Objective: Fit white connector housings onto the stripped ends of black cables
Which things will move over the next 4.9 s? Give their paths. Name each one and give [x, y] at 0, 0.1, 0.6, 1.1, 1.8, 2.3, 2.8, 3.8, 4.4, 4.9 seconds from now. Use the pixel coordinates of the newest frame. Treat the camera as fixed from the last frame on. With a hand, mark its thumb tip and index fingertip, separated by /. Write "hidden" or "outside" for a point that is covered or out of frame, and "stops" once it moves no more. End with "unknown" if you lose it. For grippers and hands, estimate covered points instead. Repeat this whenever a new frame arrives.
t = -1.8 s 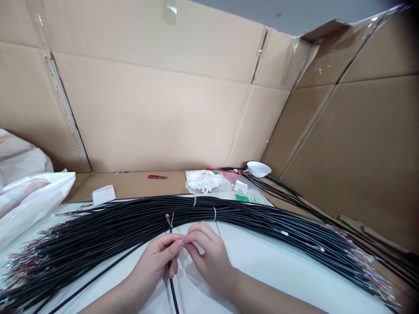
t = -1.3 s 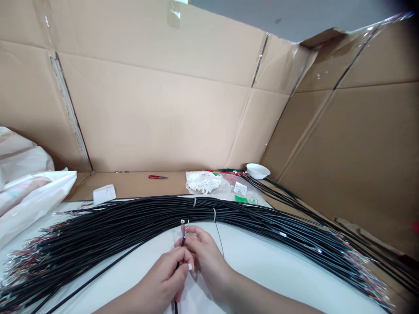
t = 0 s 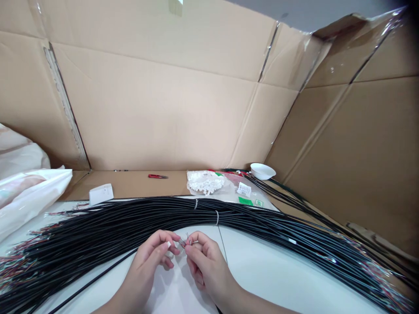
black cable with stripped end: [218, 310] [219, 310] [221, 312] [221, 312] outside outside outside outside outside outside
small white connector housing: [169, 245] [170, 247] [170, 247] [171, 252] [174, 257] [176, 261] [178, 257] [177, 246] [179, 253] [181, 257]
left hand: [171, 239]/[176, 249] [171, 240]/[177, 252] [171, 242]/[177, 253] [172, 246]/[177, 258] [175, 251]/[180, 266] [176, 256]/[181, 269] [180, 251]/[184, 266] [177, 246]/[182, 248] [181, 254]/[186, 254] [180, 258]/[188, 259]

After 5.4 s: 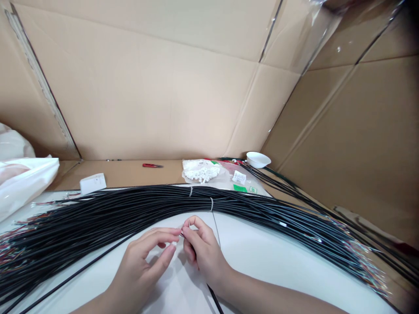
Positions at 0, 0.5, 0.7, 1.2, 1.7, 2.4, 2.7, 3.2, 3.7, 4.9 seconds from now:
black cable with stripped end: [213, 296] [215, 296] [214, 297] [215, 285] stops
small white connector housing: [174, 243] [172, 240] [170, 236] [170, 229] [172, 231] [172, 231] [172, 231] [171, 229] [174, 231] [174, 234]
left hand: [175, 246]/[182, 246] [172, 241]/[179, 242] [171, 236]/[178, 237] [171, 229]/[177, 224] [173, 230]/[181, 225] [174, 231]/[181, 224] [174, 230]/[182, 226] [173, 230]/[174, 245] [176, 231]/[182, 231] [176, 232]/[177, 237]
right hand: [183, 224]/[186, 231] [179, 232]/[184, 232] [178, 232]/[182, 234] [175, 236]/[179, 238] stops

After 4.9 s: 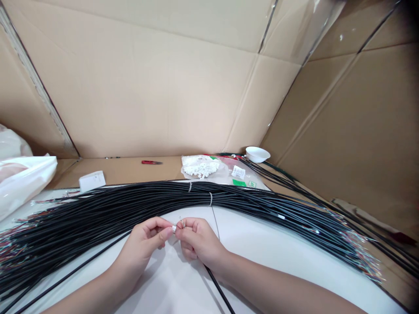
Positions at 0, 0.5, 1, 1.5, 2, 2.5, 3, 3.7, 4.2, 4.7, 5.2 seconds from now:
black cable with stripped end: [213, 278] [211, 281] [210, 282] [212, 283] [206, 273] [206, 274] [203, 278] [199, 280] stops
right hand: [176, 232]/[181, 233] [173, 226]/[179, 232] [173, 227]/[178, 227] [176, 225]/[179, 227] [177, 225]/[181, 234] [174, 228]/[178, 228] [172, 227]/[173, 240] [175, 234]/[178, 238] stops

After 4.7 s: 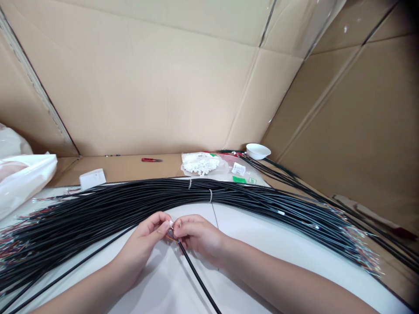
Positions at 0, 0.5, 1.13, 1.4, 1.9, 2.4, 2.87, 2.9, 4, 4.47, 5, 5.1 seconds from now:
black cable with stripped end: [198, 276] [198, 275] [199, 276] [200, 275] [201, 275] [200, 274] [196, 272] [196, 272] [205, 275] stops
small white connector housing: [171, 223] [171, 223] [170, 221] [171, 221] [172, 222] [172, 223] [165, 219] [164, 218] [170, 221] stops
left hand: [172, 220]/[174, 229] [172, 219]/[174, 229] [172, 219]/[173, 228] [172, 218]/[172, 228] [173, 220]/[171, 232] [172, 221]/[170, 235] [166, 216]/[167, 223] [165, 215]/[166, 222] [169, 221]/[167, 230] [172, 222]/[168, 230] [171, 220]/[170, 227] [171, 220]/[170, 226]
right hand: [177, 235]/[179, 236] [177, 233]/[179, 234] [175, 231]/[180, 234] [174, 231]/[177, 233] [173, 228]/[173, 237] [171, 229]/[173, 237] [174, 223]/[174, 230] [174, 223]/[173, 230] [177, 223]/[178, 220] [178, 220]/[178, 221] [178, 220]/[176, 226] [177, 221]/[176, 226]

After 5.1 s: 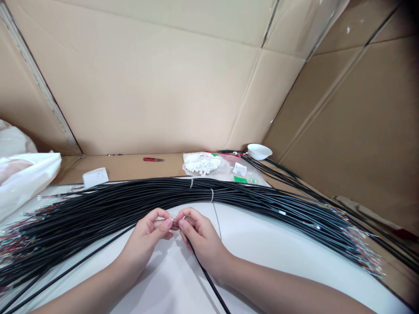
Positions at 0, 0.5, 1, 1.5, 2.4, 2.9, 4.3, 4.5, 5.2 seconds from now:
black cable with stripped end: [208, 275] [209, 273] [216, 272] [206, 277] [204, 281] [207, 279] [210, 281] stops
left hand: [173, 218]/[172, 224] [173, 218]/[172, 223] [176, 221]/[176, 226] [175, 220]/[178, 229] [177, 223]/[177, 234] [175, 222]/[177, 228] [176, 222]/[178, 234] [177, 224]/[180, 229] [176, 224]/[180, 225]
right hand: [180, 219]/[178, 224] [179, 216]/[177, 229] [179, 217]/[178, 230] [178, 229]/[180, 233] [178, 239]/[184, 240] [179, 231]/[183, 235] [179, 229]/[179, 233] [178, 226]/[179, 230] [179, 222]/[179, 228]

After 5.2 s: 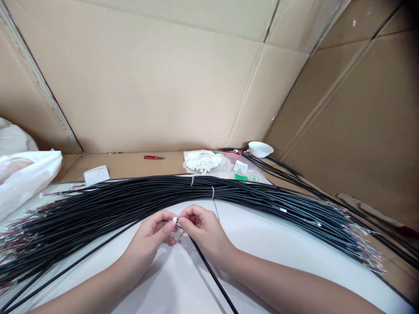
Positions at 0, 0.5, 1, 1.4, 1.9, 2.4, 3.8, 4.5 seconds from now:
right hand: [180, 219]/[181, 225] [183, 219]/[182, 227] [182, 220]/[182, 225] [181, 218]/[182, 228] [184, 222]/[185, 231] [183, 224]/[185, 234] [187, 221]/[185, 227] [182, 222]/[185, 234]

